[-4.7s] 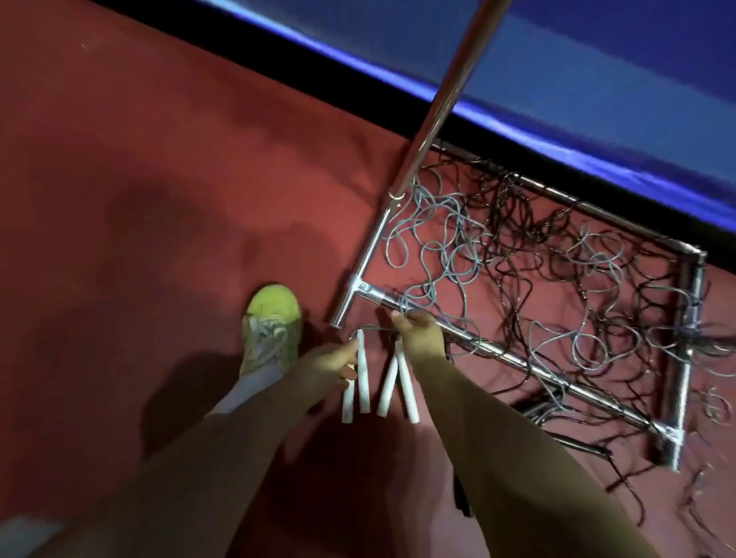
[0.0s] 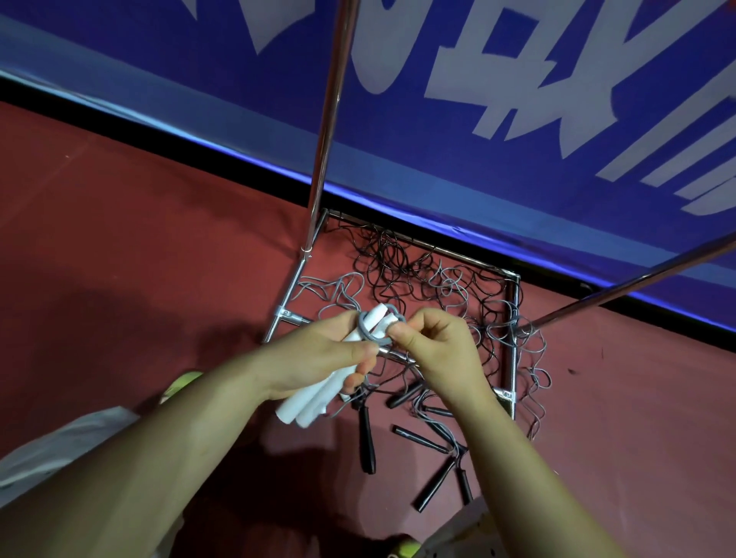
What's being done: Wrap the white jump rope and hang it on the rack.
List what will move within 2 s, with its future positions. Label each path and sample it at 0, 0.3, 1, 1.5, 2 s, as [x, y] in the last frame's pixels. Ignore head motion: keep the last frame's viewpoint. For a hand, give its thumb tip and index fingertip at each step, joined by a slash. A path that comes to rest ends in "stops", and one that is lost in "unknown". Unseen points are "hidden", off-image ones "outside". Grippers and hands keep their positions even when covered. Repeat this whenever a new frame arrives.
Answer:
white jump rope with grey cord: hidden [341, 355] [320, 336] [349, 381] [363, 365]

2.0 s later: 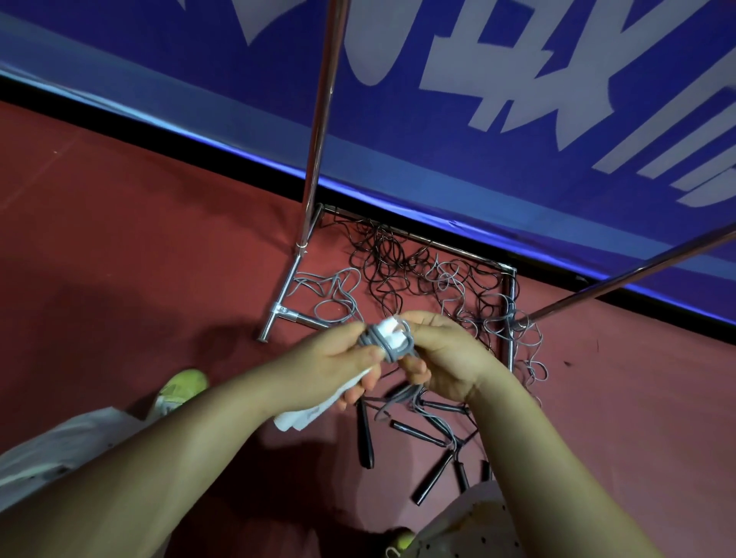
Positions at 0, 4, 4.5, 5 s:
white jump rope with grey cord: [359, 362] [366, 323] stops
left hand: [387, 354]/[382, 358] [367, 331]/[337, 337] unknown
right hand: [392, 319]/[390, 337] [380, 302]/[364, 334] unknown

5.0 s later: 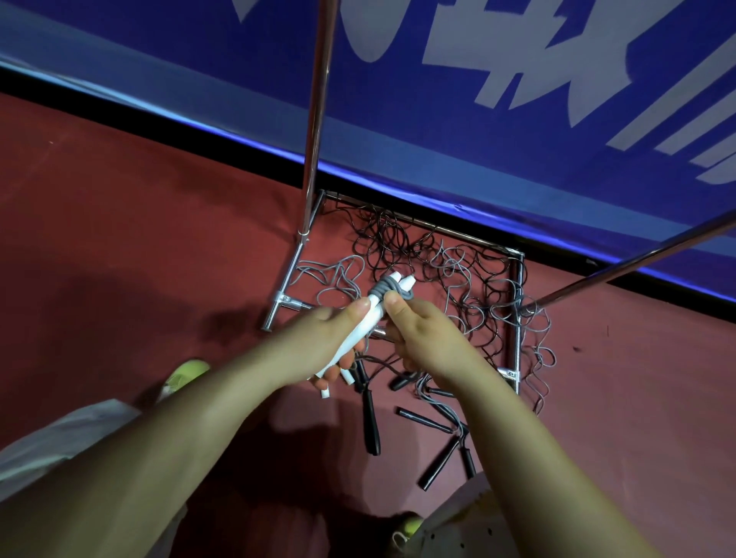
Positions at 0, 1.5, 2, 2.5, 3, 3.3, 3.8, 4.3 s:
white jump rope with grey cord: [368, 316] [363, 314] [359, 310] [367, 316] [388, 324] [421, 364] [409, 334] [413, 356]
left hand: [373, 295]/[364, 347] [374, 301]/[366, 343] [362, 320]/[328, 334] [372, 298]/[334, 334] [385, 323]/[388, 357] [427, 364]/[416, 400] [404, 356]/[384, 354] [383, 327]/[408, 384]
right hand: [380, 290]/[391, 325] [384, 284]/[390, 325] [382, 284]/[366, 345] [383, 287]/[399, 330] [411, 297]/[391, 333] [442, 337]/[458, 400] [440, 309]/[434, 375] [432, 342]/[440, 369]

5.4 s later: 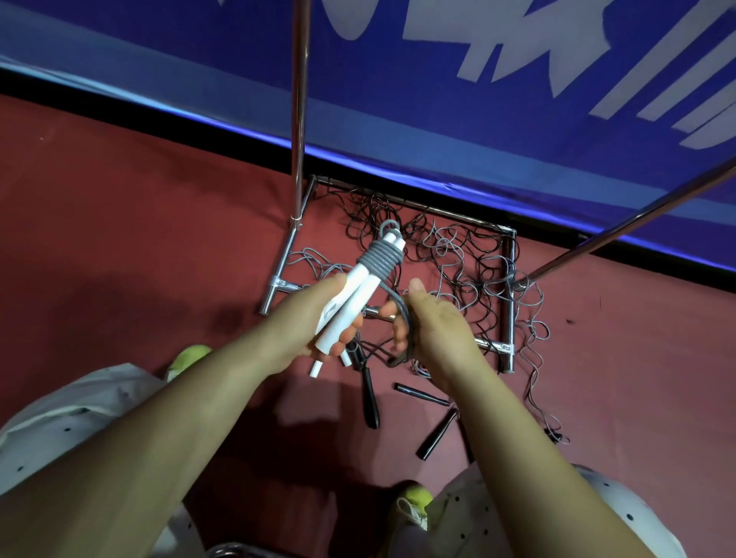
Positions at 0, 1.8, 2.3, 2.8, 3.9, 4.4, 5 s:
white jump rope with grey cord: [366, 280] [378, 285] [369, 269] [366, 254] [379, 270] [384, 289] [381, 291]
right hand: [408, 279]/[379, 316] [430, 253]/[381, 318] [392, 288]/[387, 312] [412, 273]/[376, 322] [383, 267]/[378, 309] [399, 271]/[387, 303] [394, 269]/[380, 310]

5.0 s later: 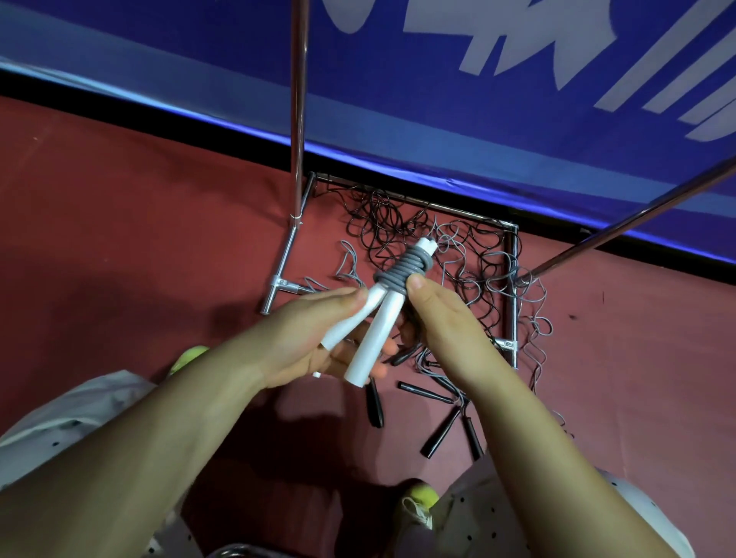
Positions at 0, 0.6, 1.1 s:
white jump rope with grey cord: [388, 293] [377, 279] [386, 282]
left hand: [374, 293]/[390, 311] [387, 313]/[375, 257] [374, 304]/[402, 296]
right hand: [402, 271]/[387, 313] [420, 260]/[382, 300] [401, 282]/[398, 310]

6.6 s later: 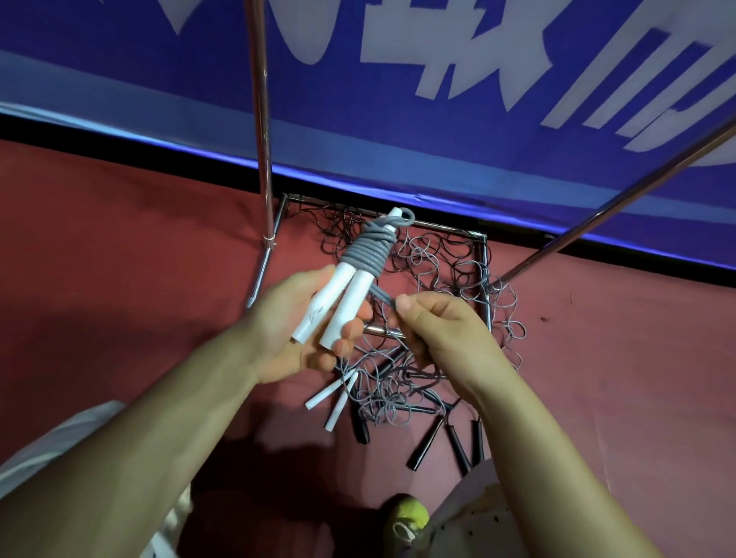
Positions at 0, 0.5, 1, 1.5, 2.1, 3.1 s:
white jump rope with grey cord: [357, 268] [369, 283] [369, 302] [372, 299] [367, 279] [372, 305]
left hand: [344, 269]/[371, 314] [364, 288]/[361, 306] [361, 273]/[388, 343] [373, 285]/[369, 331] [345, 271]/[374, 316] [382, 331]/[368, 317]
right hand: [391, 296]/[390, 331] [396, 288]/[386, 337] [373, 290]/[373, 335] [385, 293]/[397, 338] [378, 318]/[384, 343] [378, 295]/[378, 341]

